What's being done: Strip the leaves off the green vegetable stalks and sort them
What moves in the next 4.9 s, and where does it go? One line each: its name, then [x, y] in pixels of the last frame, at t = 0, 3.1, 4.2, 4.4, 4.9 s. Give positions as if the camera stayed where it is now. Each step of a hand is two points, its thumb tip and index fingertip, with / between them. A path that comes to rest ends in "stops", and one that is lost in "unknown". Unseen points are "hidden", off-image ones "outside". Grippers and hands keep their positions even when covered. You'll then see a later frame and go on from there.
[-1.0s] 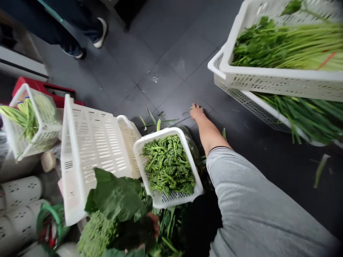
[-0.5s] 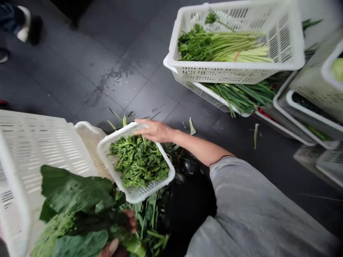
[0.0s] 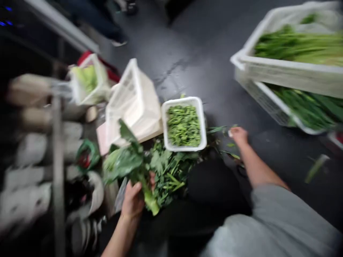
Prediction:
thick broccoli stalk: [138, 175] outside [84, 255] outside outside
left hand: [139, 184]/[145, 175] outside outside outside outside

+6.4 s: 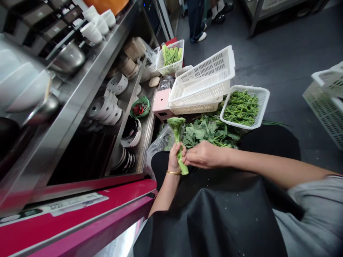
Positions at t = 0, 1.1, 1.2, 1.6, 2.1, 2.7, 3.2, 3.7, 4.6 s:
thick broccoli stalk: [178, 144] [188, 148] [184, 144] [181, 148] [177, 147] [184, 148] [186, 146] [175, 147] [183, 146]
left hand: [176, 141]/[182, 146] [190, 146]/[187, 144] [185, 144]/[184, 143] [180, 143]/[189, 148] [174, 135]/[179, 140] [183, 140]/[185, 140] [187, 140]/[181, 140] [173, 138]/[178, 136] [177, 132]/[181, 136]
right hand: [186, 154]/[189, 153] [184, 147]/[188, 148] [186, 154]/[189, 156] [185, 136]/[191, 138] [187, 140]/[191, 142] [182, 131]/[187, 131] [180, 133]/[186, 132] [185, 139]/[186, 139] [186, 140]/[184, 135]

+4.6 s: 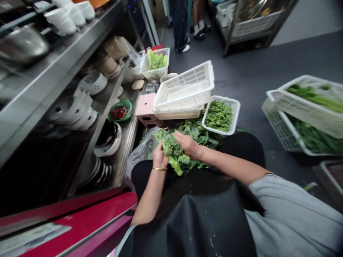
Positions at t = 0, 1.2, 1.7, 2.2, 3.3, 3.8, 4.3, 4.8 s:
thick broccoli stalk: [169, 153] [252, 140] hidden hidden hidden hidden hidden hidden
slender broccoli stalk: hidden hidden hidden hidden [156, 157] [153, 157] [145, 154] [144, 123]
clear plastic bag: [143, 150] [143, 150] [143, 150] [143, 150] [149, 148] [148, 146] [136, 139] [134, 144]
left hand: [163, 140]/[167, 144] [220, 135]/[216, 124] unknown
right hand: [172, 149]/[170, 143] [244, 144]/[243, 148] outside [208, 138]/[202, 136] [164, 145]/[167, 145] [163, 144]/[166, 145] [160, 139]/[155, 138] [150, 133]/[157, 135]

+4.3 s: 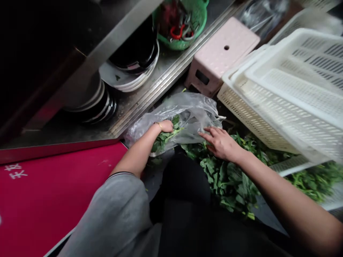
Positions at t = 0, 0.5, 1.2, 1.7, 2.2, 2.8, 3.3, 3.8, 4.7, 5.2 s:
slender broccoli stalk: [167, 133] hidden outside outside hidden outside outside hidden outside outside
clear plastic bag: [180, 120] [175, 119] [169, 118] stops
right hand: [208, 145]/[201, 135] [296, 250]/[266, 215] [290, 251]/[278, 237] outside outside outside outside [260, 253]/[271, 243] outside outside

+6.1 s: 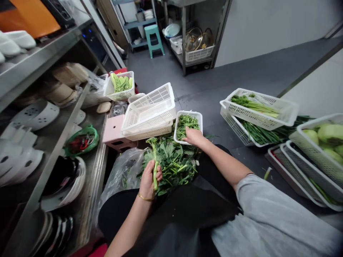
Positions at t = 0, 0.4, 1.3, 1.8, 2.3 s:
slender broccoli stalk: [155, 162] [215, 141] hidden hidden hidden
pile of green leaves: [173, 164] [173, 164] [173, 164] [169, 161] [164, 161]
left hand: [155, 160]/[156, 165] [197, 151]/[195, 148] [168, 148]/[165, 148] [169, 172]/[164, 160] [159, 172]/[152, 162]
right hand: [180, 138]/[183, 134] [212, 140]/[207, 143] [219, 144]/[217, 145] [170, 164]/[174, 152] [171, 153]/[176, 150]

